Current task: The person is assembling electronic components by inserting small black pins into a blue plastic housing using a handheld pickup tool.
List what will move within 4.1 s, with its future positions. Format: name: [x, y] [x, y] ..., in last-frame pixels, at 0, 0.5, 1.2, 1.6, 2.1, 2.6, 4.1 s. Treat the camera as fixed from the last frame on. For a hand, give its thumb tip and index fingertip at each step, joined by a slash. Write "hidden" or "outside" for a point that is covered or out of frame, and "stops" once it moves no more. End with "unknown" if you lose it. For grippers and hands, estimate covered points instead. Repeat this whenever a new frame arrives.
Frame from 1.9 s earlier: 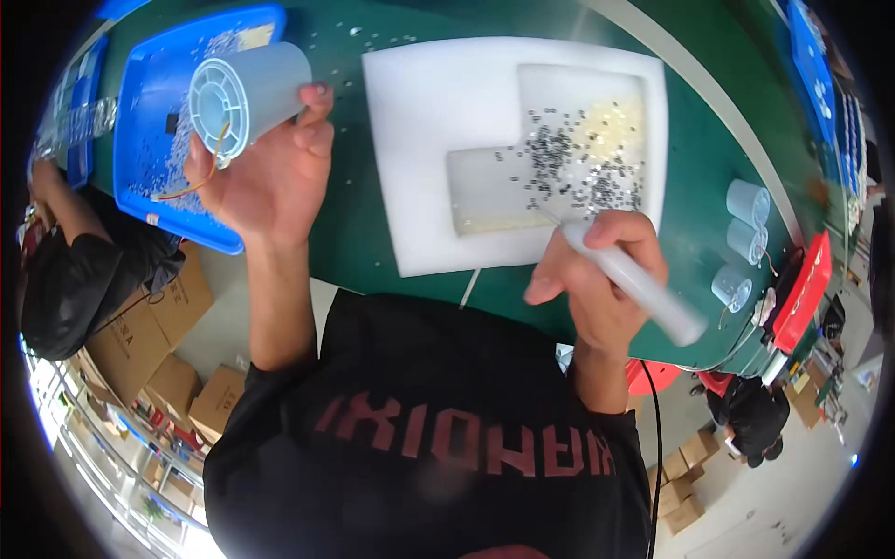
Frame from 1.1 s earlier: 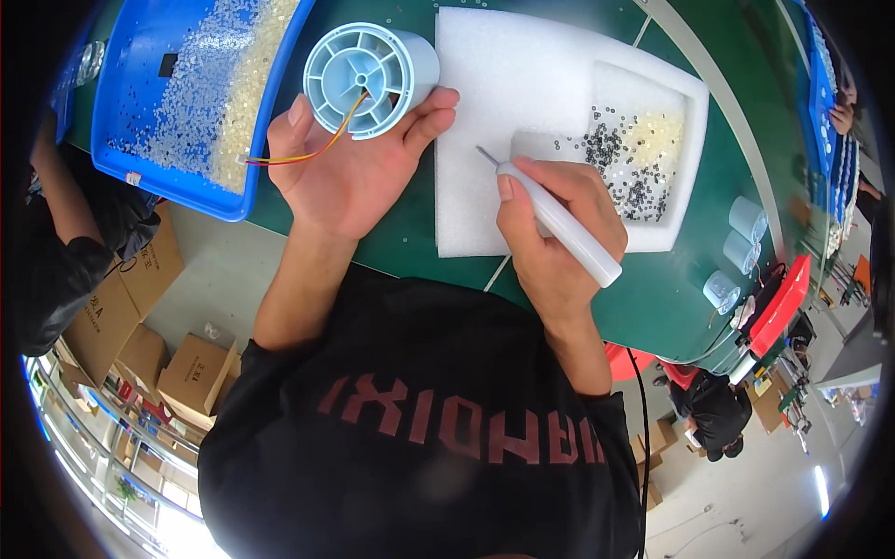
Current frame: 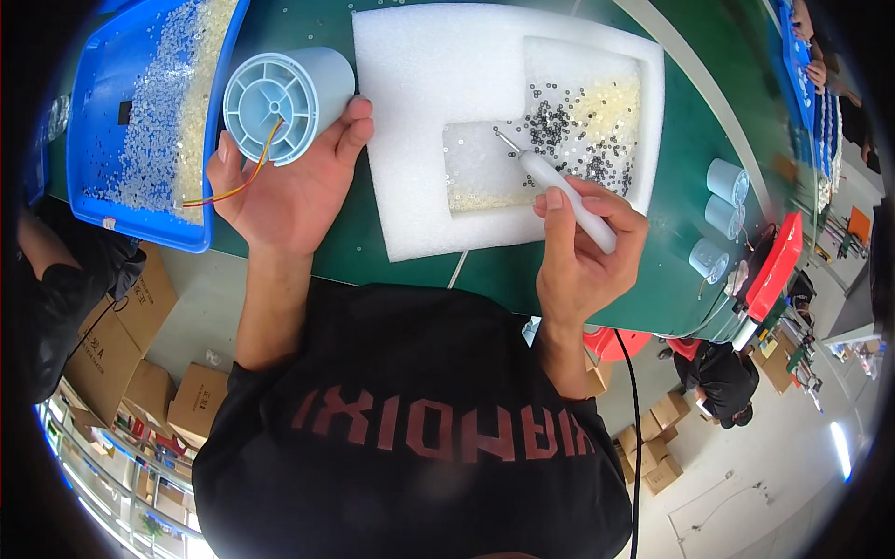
white pen-shaped pickup tool: [564, 197] [547, 172] [527, 210] [511, 192] [470, 194] [480, 197] [682, 273]
light blue plastic housing with wire: [287, 103] [311, 117] [440, 125] [443, 129] [416, 144] [379, 111] outside
left hand: [198, 147]/[286, 61] [214, 170]/[314, 77] [382, 116]/[417, 96] [405, 142]/[419, 111] [403, 195]/[383, 131] [389, 159]/[324, 41] outside
right hand: [547, 196]/[589, 199] [560, 195]/[565, 175] [520, 229]/[537, 184] [515, 214]/[535, 174] [462, 213]/[488, 178] [465, 194]/[491, 145] [679, 264]/[693, 266]

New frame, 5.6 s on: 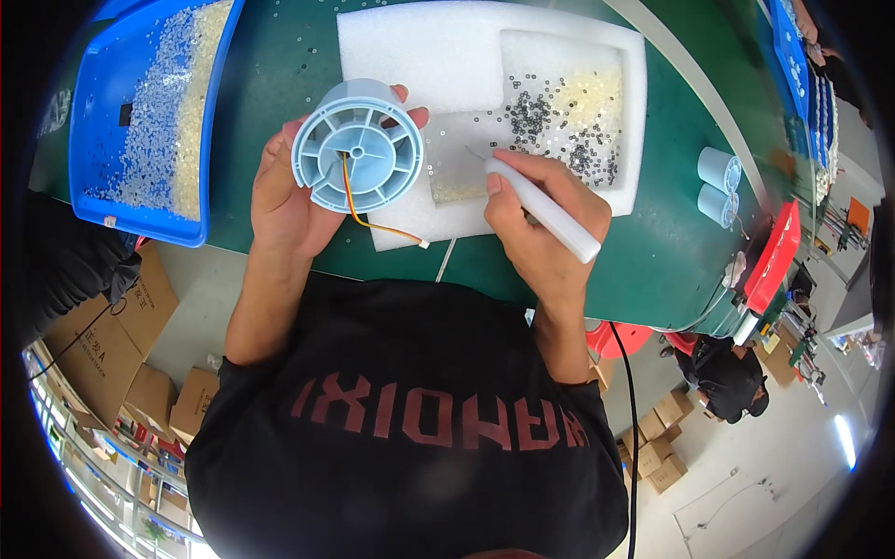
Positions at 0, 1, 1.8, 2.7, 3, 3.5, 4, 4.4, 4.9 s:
white pen-shaped pickup tool: [541, 207] [551, 219] [570, 178] [530, 236] [536, 244] [519, 228] [575, 234] [544, 219] [549, 182]
light blue plastic housing with wire: [358, 147] [360, 152] [379, 152] [432, 150] [425, 146] [414, 143] [381, 109] [220, 119] [242, 84]
left hand: [286, 134]/[365, 82] [271, 131]/[364, 88] [292, 149]/[382, 99] [369, 144]/[408, 124] [358, 134]/[404, 126] [350, 141]/[388, 120] [367, 149]/[378, 108] [317, 152]/[271, 90] [243, 204]/[209, 94]
right hand: [496, 181]/[510, 157] [509, 187]/[517, 169] [539, 173]/[620, 154] [518, 242]/[544, 209] [515, 250]/[547, 216] [505, 239]/[543, 207] [556, 238]/[589, 215] [537, 227]/[568, 210] [537, 182]/[564, 163]

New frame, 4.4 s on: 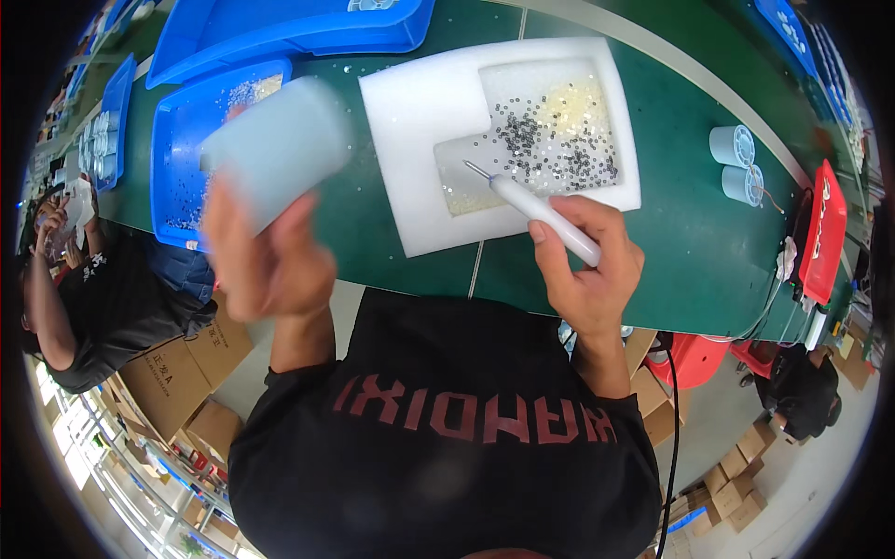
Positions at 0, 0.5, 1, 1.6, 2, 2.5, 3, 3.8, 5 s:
white pen-shaped pickup tool: [543, 215] [541, 182] [497, 133] [468, 108] [471, 130] [474, 164] [464, 166] [423, 123] [522, 199]
light blue plastic housing with wire: [280, 147] [289, 125] [333, 122] [339, 126] [341, 122] [375, 106] [370, 117] [347, 86] [361, 73]
left hand: [342, 167]/[308, 129] [291, 188]/[272, 131] [293, 136]/[320, 106] [293, 140]/[324, 109] [299, 138]/[325, 110] [321, 120]/[359, 101] [327, 136]/[352, 112] [311, 89]/[327, 88] [321, 96]/[338, 61]
right hand: [540, 225]/[560, 202] [532, 185]/[549, 164] [490, 139]/[504, 124] [470, 113]/[474, 106] [471, 144]/[479, 128] [472, 173]/[473, 146] [469, 183]/[472, 151] [418, 130]/[414, 134] [511, 202]/[509, 161]

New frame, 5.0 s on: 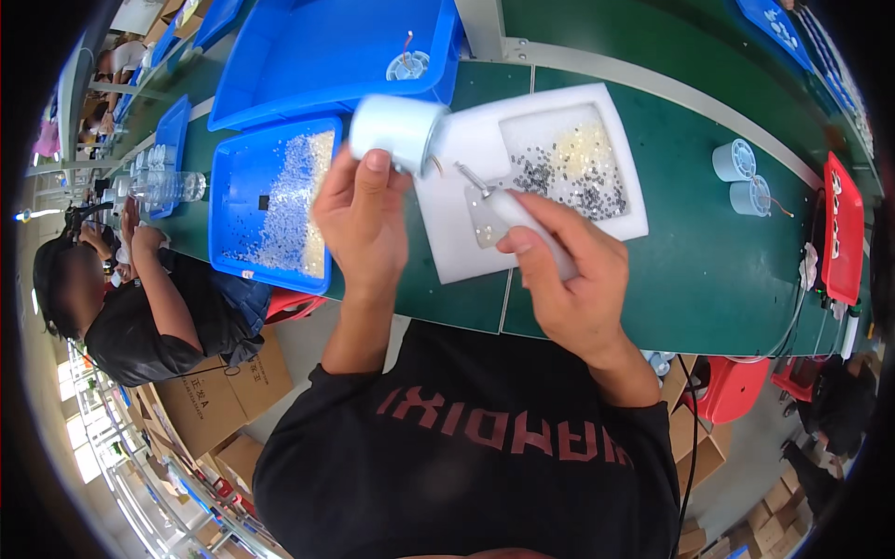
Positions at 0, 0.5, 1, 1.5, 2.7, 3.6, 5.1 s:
white pen-shaped pickup tool: [529, 229] [595, 201] [586, 207] [600, 207] [457, 134] [543, 172] [537, 185]
light blue plastic housing with wire: [397, 134] [402, 147] [364, 155] [355, 126] [358, 172] [372, 183] [434, 200]
left hand: [367, 152]/[378, 124] [417, 178]/[384, 146] [417, 187]/[398, 147] [382, 158]/[350, 136] [322, 187]/[349, 160] [336, 194]/[364, 169] [386, 205]/[419, 184]
right hand: [519, 232]/[516, 199] [596, 219]/[600, 182] [582, 218]/[587, 184] [596, 218]/[599, 191] [457, 136]/[453, 125] [538, 182]/[531, 160] [549, 213]/[514, 182]

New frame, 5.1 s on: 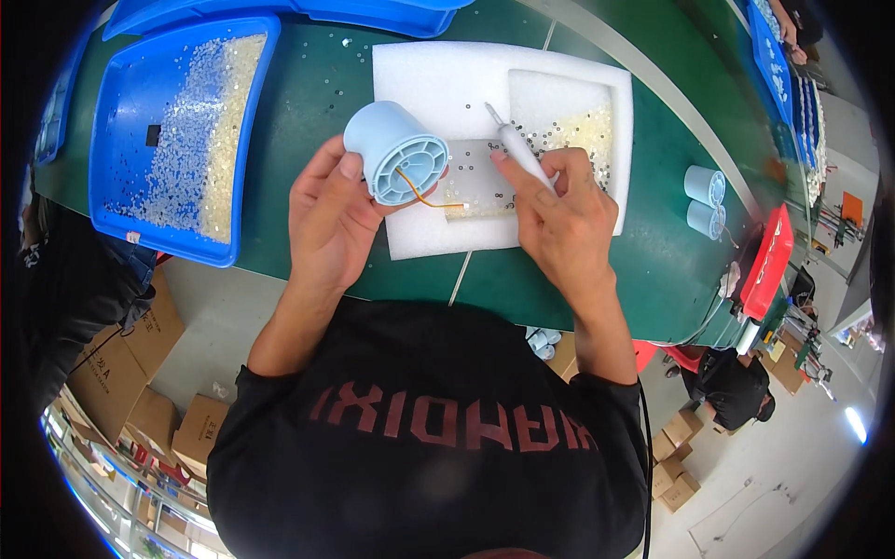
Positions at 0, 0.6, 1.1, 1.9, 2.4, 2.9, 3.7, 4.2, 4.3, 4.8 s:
white pen-shaped pickup tool: [524, 157] [515, 166] [513, 144] [494, 207] [461, 199] [491, 225] [538, 273] [547, 321] [609, 303] [702, 192]
light blue plastic housing with wire: [396, 151] [397, 152] [370, 134] [410, 127] [402, 142] [448, 136] [460, 143] [480, 121] [471, 105] outside
left hand: [331, 152]/[374, 124] [331, 152]/[377, 127] [310, 138]/[359, 109] [353, 128]/[394, 103] [376, 177]/[368, 126] [418, 165]/[419, 94] [427, 161]/[464, 112] [442, 146]/[484, 84] [436, 133]/[471, 47] outside
right hand: [526, 188]/[503, 148] [520, 182]/[504, 137] [511, 148]/[515, 142] [487, 209]/[492, 172] [458, 218]/[465, 177] [496, 201]/[451, 210] [496, 259]/[519, 173] [494, 324]/[475, 276] [553, 291]/[562, 248] [698, 182]/[706, 185]

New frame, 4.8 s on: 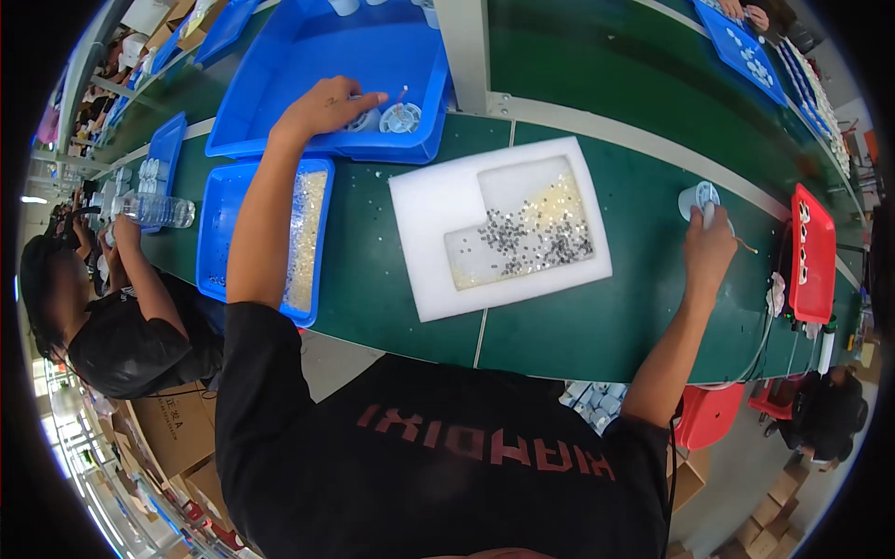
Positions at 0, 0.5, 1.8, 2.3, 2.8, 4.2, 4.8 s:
white pen-shaped pickup tool: [708, 215] [543, 255] [525, 276] [517, 253] [523, 254] [498, 294] [488, 298]
light blue plastic housing with wire: [696, 201] [472, 249] [358, 241] [360, 241] [362, 245] [437, 235] [432, 245]
left hand: [384, 100]/[354, 101] [485, 292]/[485, 196] [300, 259]/[350, 213] [302, 241]/[346, 205] [304, 241]/[350, 206] [400, 236]/[422, 221] [425, 266]/[422, 230]
right hand: [699, 207]/[710, 206] [519, 276]/[515, 238] [493, 267]/[502, 257] [485, 262]/[517, 221] [496, 258]/[539, 233] [496, 303]/[497, 270] [477, 281]/[468, 261]

